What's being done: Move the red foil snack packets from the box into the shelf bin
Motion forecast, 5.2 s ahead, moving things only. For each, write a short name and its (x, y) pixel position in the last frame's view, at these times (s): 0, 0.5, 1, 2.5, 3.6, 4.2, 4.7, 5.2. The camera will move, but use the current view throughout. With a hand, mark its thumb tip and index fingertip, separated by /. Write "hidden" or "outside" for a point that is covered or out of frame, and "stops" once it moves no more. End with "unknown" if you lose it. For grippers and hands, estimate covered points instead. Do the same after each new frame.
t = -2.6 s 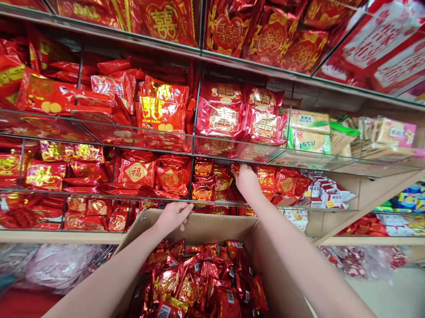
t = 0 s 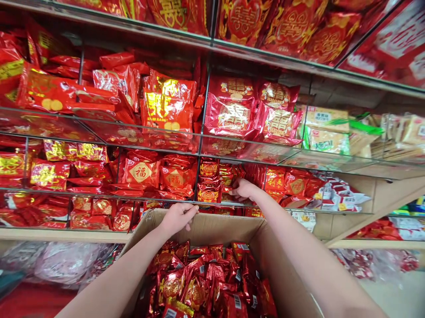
red and gold foil snack packet: (230, 187) (229, 177) (230, 172) hidden hidden hidden hidden hidden
red and gold foil snack packet: hidden hidden hidden hidden (227, 205) (214, 172) hidden hidden
left hand: (198, 208)/(198, 217) (198, 208)/(197, 217) (199, 207)/(197, 216) (205, 283)/(206, 272) (204, 193)/(205, 194) (186, 205)/(177, 216) (186, 207)/(180, 218) (201, 226)/(194, 235)
right hand: (229, 193)/(232, 187) (224, 184)/(234, 175) (225, 180)/(226, 173) (276, 253)/(264, 243) (232, 203)/(232, 193) (211, 170)/(210, 164) (224, 161)/(222, 158) (209, 258)/(215, 253)

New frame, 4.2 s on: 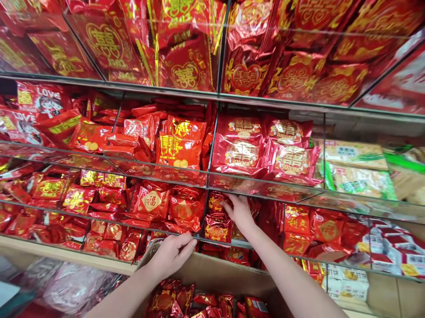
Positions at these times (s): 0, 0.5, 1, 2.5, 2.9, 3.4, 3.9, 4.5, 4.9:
red and gold foil snack packet: hidden hidden hidden (259, 221) (243, 219) (242, 211) (240, 211) (243, 210) (245, 221)
left hand: (194, 241)/(184, 254) (194, 243)/(186, 256) (209, 271)/(201, 280) (214, 268)/(218, 273) (212, 269)/(216, 270) (213, 269)/(210, 278) (212, 272)/(211, 279) (202, 282)/(206, 280) (185, 306)/(191, 301)
right hand: (223, 201)/(223, 193) (237, 192)/(235, 188) (217, 317)/(225, 312) (264, 229)/(265, 217) (248, 225)/(246, 209) (239, 223)/(246, 205) (235, 224)/(246, 203) (242, 215)/(252, 206) (238, 316)/outside

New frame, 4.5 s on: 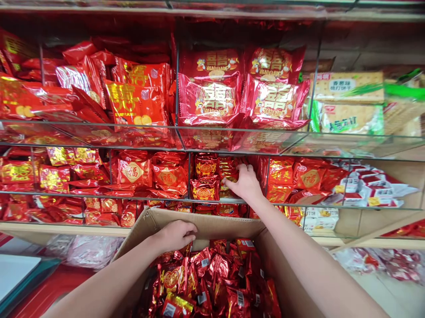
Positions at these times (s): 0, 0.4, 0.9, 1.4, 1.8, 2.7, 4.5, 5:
red and gold foil snack packet: (228, 172) (229, 181) stops
red and gold foil snack packet: hidden hidden hidden hidden (222, 240) (215, 241) (217, 272) (217, 273)
left hand: (193, 235)/(197, 233) (181, 253)/(187, 249) (169, 256)/(181, 250) (183, 250)/(191, 244) (213, 253)/(217, 237) (213, 240)/(216, 233) (210, 293)/(212, 278) unknown
right hand: (226, 177)/(237, 167) (223, 253)/(227, 256) (235, 271)/(232, 272) (260, 267)/(254, 264) (230, 245)/(229, 241) (222, 242)/(220, 228) (213, 243)/(216, 248) (209, 250)/(214, 255)

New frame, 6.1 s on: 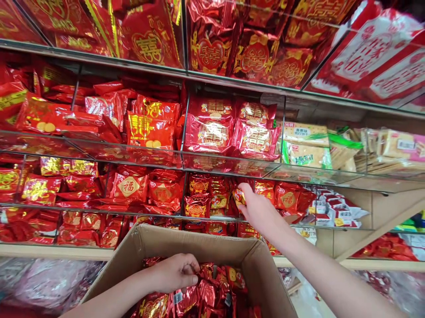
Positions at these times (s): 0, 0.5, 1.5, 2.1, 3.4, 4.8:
red and gold foil snack packet: (239, 198) (222, 200) (220, 205) stops
red and gold foil snack packet: hidden hidden (202, 278) (208, 263) (215, 188) (197, 190)
left hand: (199, 281)/(199, 275) (194, 288)/(194, 281) (189, 294)/(191, 281) (199, 254)/(207, 256) (201, 261)/(200, 256) (160, 305)/(170, 298)
right hand: (242, 206)/(239, 191) (235, 193)/(234, 193) (213, 295)/(210, 276) (217, 256)/(209, 257) (224, 190)/(220, 180) (207, 286)/(207, 290)

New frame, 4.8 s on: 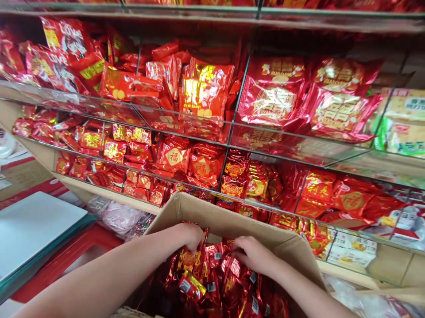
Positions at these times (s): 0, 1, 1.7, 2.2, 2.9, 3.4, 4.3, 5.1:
red and gold foil snack packet: hidden (235, 226) (234, 227) (234, 239) (252, 215) (238, 165) (237, 169) (237, 169)
left hand: (194, 253)/(201, 251) (231, 230)/(232, 215) (229, 234)/(229, 219) (223, 261)/(227, 238) (222, 247)/(226, 232) (218, 243)/(222, 234) (196, 241)/(204, 240) (232, 242)/(233, 234)
right hand: (235, 253)/(234, 256) (246, 219)/(237, 225) (237, 234)/(231, 227) (235, 259)/(229, 237) (255, 219)/(250, 209) (240, 171)/(245, 161) (252, 209)/(257, 212) (234, 229)/(237, 244)

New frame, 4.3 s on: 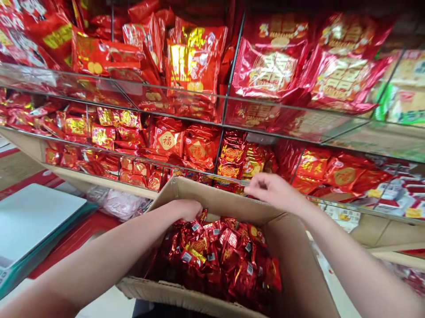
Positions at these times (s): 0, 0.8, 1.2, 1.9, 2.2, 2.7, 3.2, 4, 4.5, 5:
red and gold foil snack packet: hidden (225, 224) (227, 220) (230, 205) (230, 204) (258, 163) (232, 150) (229, 155) stops
left hand: (194, 220)/(201, 220) (227, 219)/(228, 212) (230, 219)/(229, 208) (226, 210)/(217, 204) (226, 209)/(217, 203) (222, 196)/(218, 202) (222, 208)/(220, 207) (215, 212)/(218, 209) (194, 256)/(202, 245) (198, 258)/(200, 246)
right hand: (246, 188)/(250, 191) (229, 208)/(232, 221) (233, 202)/(236, 216) (234, 208)/(232, 197) (234, 208)/(232, 197) (261, 165)/(262, 163) (239, 150)/(245, 146) (238, 150)/(243, 150) (223, 242)/(221, 236) (227, 251)/(218, 241)

